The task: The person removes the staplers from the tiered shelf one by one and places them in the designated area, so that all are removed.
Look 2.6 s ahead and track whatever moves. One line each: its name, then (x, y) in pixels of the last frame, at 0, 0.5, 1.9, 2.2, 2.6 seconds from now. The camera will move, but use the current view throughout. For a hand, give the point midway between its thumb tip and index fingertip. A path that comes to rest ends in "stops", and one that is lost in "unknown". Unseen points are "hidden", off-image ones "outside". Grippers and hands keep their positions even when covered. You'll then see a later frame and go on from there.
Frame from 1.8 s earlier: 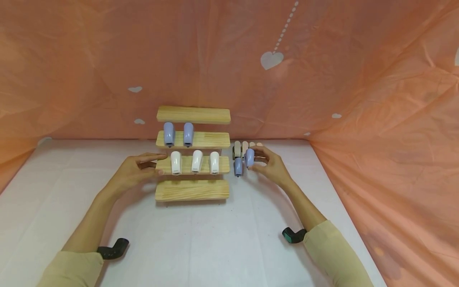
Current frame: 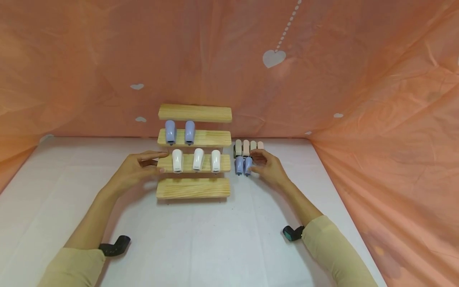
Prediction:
right hand: (247, 161) (247, 152) (215, 133) (208, 132) (197, 131)

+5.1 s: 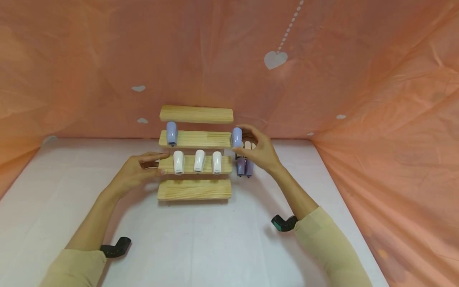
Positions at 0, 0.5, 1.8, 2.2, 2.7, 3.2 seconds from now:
purple mini stapler: (237, 138) (249, 146) (258, 163) (257, 166) stops
right hand: (233, 139) (245, 147) (256, 163) (253, 166) (253, 167) (255, 163)

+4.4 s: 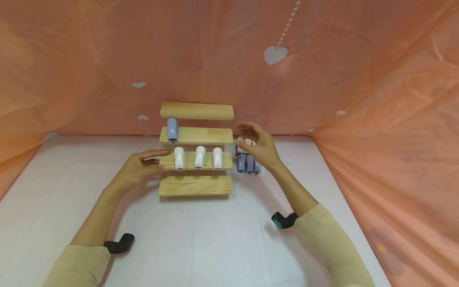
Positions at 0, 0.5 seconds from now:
right hand: (234, 134) (212, 129)

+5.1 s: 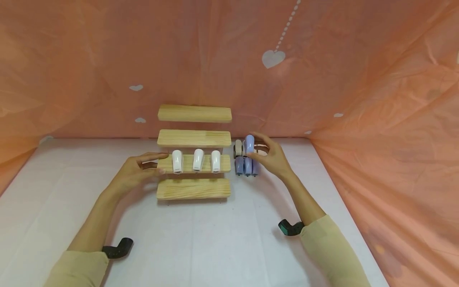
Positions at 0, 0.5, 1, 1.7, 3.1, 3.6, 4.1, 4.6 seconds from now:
purple mini stapler: (250, 145) (261, 154) (265, 163) (264, 166) hidden (264, 165) stops
right hand: (246, 144) (258, 154) (262, 162) (260, 166) (237, 155) (222, 159) (213, 161) (212, 161)

